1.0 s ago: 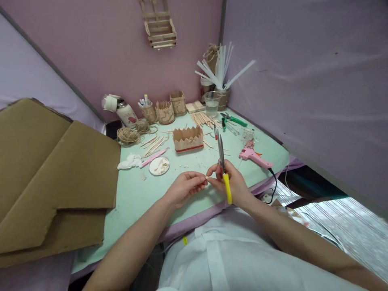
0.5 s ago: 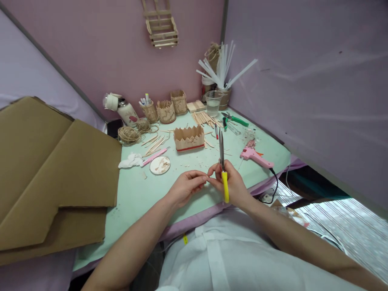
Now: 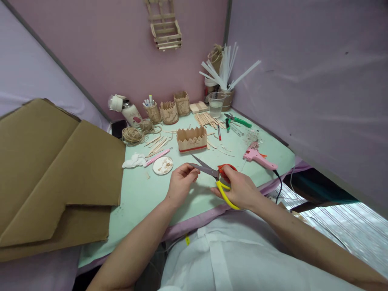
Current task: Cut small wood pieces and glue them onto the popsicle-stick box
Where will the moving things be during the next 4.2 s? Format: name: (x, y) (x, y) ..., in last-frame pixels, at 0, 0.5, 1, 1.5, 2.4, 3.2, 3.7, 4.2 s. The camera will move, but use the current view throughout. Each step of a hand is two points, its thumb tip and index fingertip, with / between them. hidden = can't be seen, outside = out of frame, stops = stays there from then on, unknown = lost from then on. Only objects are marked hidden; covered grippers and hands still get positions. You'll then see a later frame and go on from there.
scissors with red and yellow handles: (218, 175) (219, 177) (220, 178) (225, 173) (215, 169) (211, 166) stops
small wood piece: (198, 171) (197, 170) (198, 171) (201, 171) (176, 174) hidden hidden hidden
left hand: (199, 170)/(199, 171) (196, 173)/(199, 169) (197, 173)/(199, 170) (201, 170)/(201, 170) (177, 163)/(176, 167) (185, 172)/(188, 175) (172, 161)/(174, 163) (150, 154)/(153, 152)
right hand: (216, 187)/(223, 179) (219, 187)/(227, 181) (219, 186)/(227, 181) (220, 181)/(232, 182) (222, 177)/(223, 176) (216, 176)/(220, 174) (221, 171)/(223, 171) (219, 175)/(220, 173)

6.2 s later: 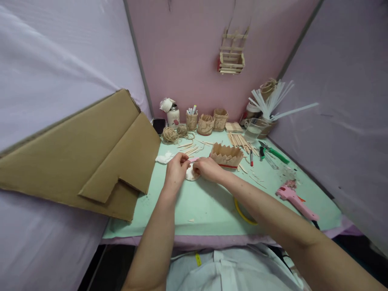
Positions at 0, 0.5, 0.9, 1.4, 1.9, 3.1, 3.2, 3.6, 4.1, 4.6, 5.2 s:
small wood piece: (192, 162) (210, 169) (217, 171) (219, 172) (220, 172) (221, 174) stops
left hand: (189, 161)/(189, 159) (200, 168)/(201, 166) (202, 177)/(205, 178) (197, 172)/(199, 173) (220, 171)/(215, 169) (221, 176)/(220, 172) (221, 175)/(221, 172) (223, 176)/(219, 172) (221, 173)/(212, 167) (221, 177)/(214, 170) (221, 174)/(218, 177)
right hand: (198, 170)/(197, 173) (212, 169)/(210, 170) (218, 173)/(215, 169) (223, 175)/(218, 172) (222, 173)/(219, 172) (222, 173)/(219, 171) (222, 172)/(220, 171) (221, 173)/(219, 172) (224, 172)/(220, 172) (221, 175)/(220, 176) (226, 170)/(219, 170)

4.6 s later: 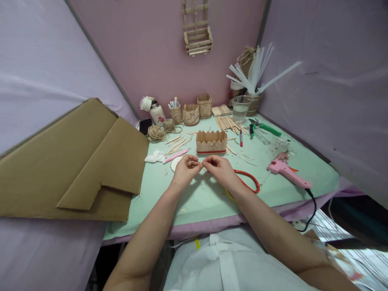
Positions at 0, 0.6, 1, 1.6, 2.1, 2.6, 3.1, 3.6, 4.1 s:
small wood piece: (202, 163) (204, 162) (203, 163) (211, 175) (209, 166) (212, 164) (210, 165) (212, 174) (213, 183)
small wood piece: (201, 164) (202, 163) (201, 164) (199, 161) (205, 166) (196, 166) (204, 167) (201, 164) (188, 155)
left hand: (204, 165)/(197, 160) (203, 163)/(202, 166) (202, 163)/(201, 167) (203, 162)/(200, 165) (207, 166)/(206, 169) (192, 166)/(197, 169) (205, 165)/(204, 167) (201, 164)/(201, 165) (187, 155)/(187, 157)
right hand: (203, 163)/(204, 164) (207, 157)/(202, 159) (204, 161)/(204, 164) (213, 175)/(212, 179) (213, 167)/(208, 169) (215, 164)/(214, 167) (213, 166)/(211, 165) (214, 168)/(214, 164) (285, 173)/(293, 169)

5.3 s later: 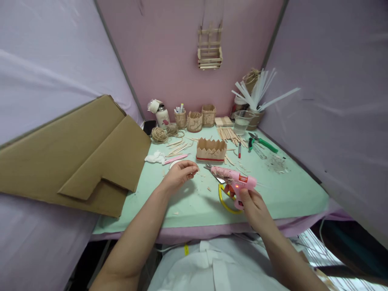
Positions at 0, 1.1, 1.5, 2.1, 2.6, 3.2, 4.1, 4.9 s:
pink hot glue gun: (236, 180) (233, 180) (233, 181) (233, 180) (275, 176) (279, 185) stops
small wood piece: (209, 189) (209, 189) (209, 189) (209, 189) (209, 189) (209, 189) (203, 171) (202, 172)
right hand: (240, 187)/(229, 193) (236, 186)/(227, 195) (236, 186)/(228, 196) (234, 187)/(228, 196) (275, 179)/(279, 180) (222, 187)/(219, 188) (205, 170)/(203, 170) (204, 171)/(202, 171)

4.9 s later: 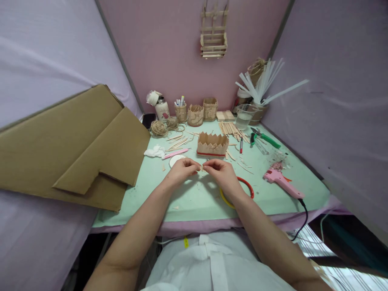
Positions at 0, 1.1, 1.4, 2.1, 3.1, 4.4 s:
left hand: (199, 168)/(201, 168) (204, 165)/(203, 167) (206, 164)/(205, 167) (206, 164)/(203, 167) (205, 161)/(203, 163) (204, 166)/(203, 168)

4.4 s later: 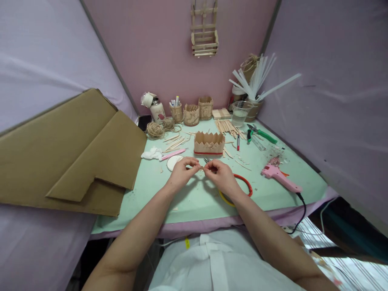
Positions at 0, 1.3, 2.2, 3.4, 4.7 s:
left hand: (201, 166)/(200, 168) (197, 162)/(198, 159) (200, 165)/(197, 162) (203, 165)/(197, 159) (204, 166)/(203, 166)
right hand: (206, 169)/(205, 171) (206, 165)/(207, 170) (209, 167)/(204, 169) (211, 167)/(215, 159) (213, 167)/(218, 160)

